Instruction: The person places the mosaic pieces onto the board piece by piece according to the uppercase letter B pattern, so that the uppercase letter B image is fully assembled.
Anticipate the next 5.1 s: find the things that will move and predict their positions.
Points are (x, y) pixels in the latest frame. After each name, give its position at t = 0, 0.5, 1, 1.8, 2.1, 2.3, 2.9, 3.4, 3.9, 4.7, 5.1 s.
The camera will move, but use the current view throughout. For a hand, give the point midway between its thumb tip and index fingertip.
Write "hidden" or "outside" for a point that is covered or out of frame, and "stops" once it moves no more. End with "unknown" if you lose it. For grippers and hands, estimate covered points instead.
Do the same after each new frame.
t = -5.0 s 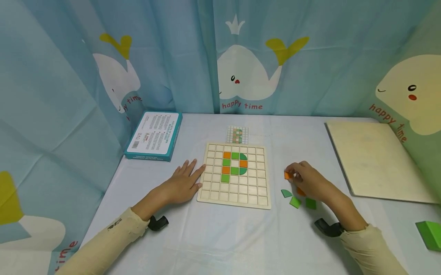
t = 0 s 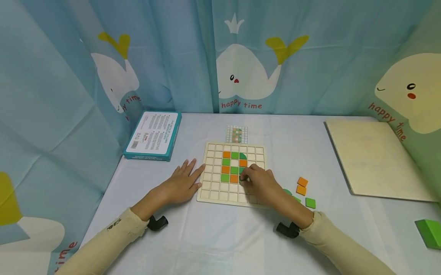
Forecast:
orange square tile: (302, 182) (302, 182) (294, 178) (281, 173) (270, 171) (255, 173) (224, 185) stops
right hand: (250, 183) (253, 184) (308, 178) (290, 174) (278, 172) (264, 174) (233, 189) (231, 191) (232, 191) (283, 191) (303, 203)

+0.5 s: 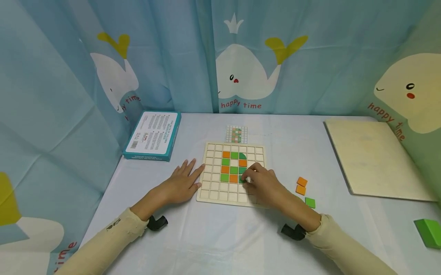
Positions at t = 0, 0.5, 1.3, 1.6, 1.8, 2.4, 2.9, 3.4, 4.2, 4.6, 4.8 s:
orange square tile: (302, 181) (293, 178) (281, 173) (269, 171) (254, 173) (224, 185) stops
right hand: (253, 184) (308, 178) (290, 174) (278, 172) (264, 174) (233, 189) (231, 191) (231, 191) (283, 191) (302, 202) (302, 198)

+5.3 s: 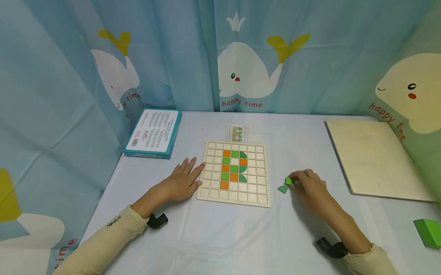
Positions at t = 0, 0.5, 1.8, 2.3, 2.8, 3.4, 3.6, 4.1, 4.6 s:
green square tile: (289, 181) (253, 184) (243, 187) stops
green square tile: (309, 200) (309, 200) (307, 192) (306, 193) (302, 192) (249, 188) (235, 190) (223, 194) (223, 194)
right hand: (298, 183) (262, 186) (316, 192) (316, 197) (311, 194) (258, 190) (243, 193) (233, 198) (264, 182)

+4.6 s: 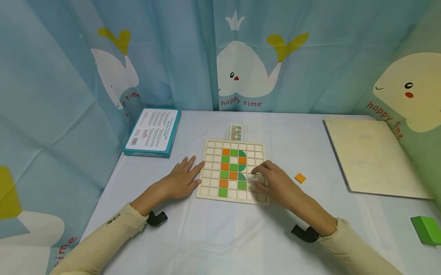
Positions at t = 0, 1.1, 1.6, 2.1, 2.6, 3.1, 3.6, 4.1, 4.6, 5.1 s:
orange square tile: (300, 178) (292, 174) (258, 175) (233, 192) stops
teal quarter-circle tile: (282, 187) (282, 187) (282, 187) (282, 187) (282, 187) (282, 186) (282, 184) (278, 182) (280, 181) (274, 182)
right hand: (263, 180) (303, 177) (269, 177) (243, 194) (245, 197) (290, 187) (290, 185) (288, 184) (287, 184) (280, 185)

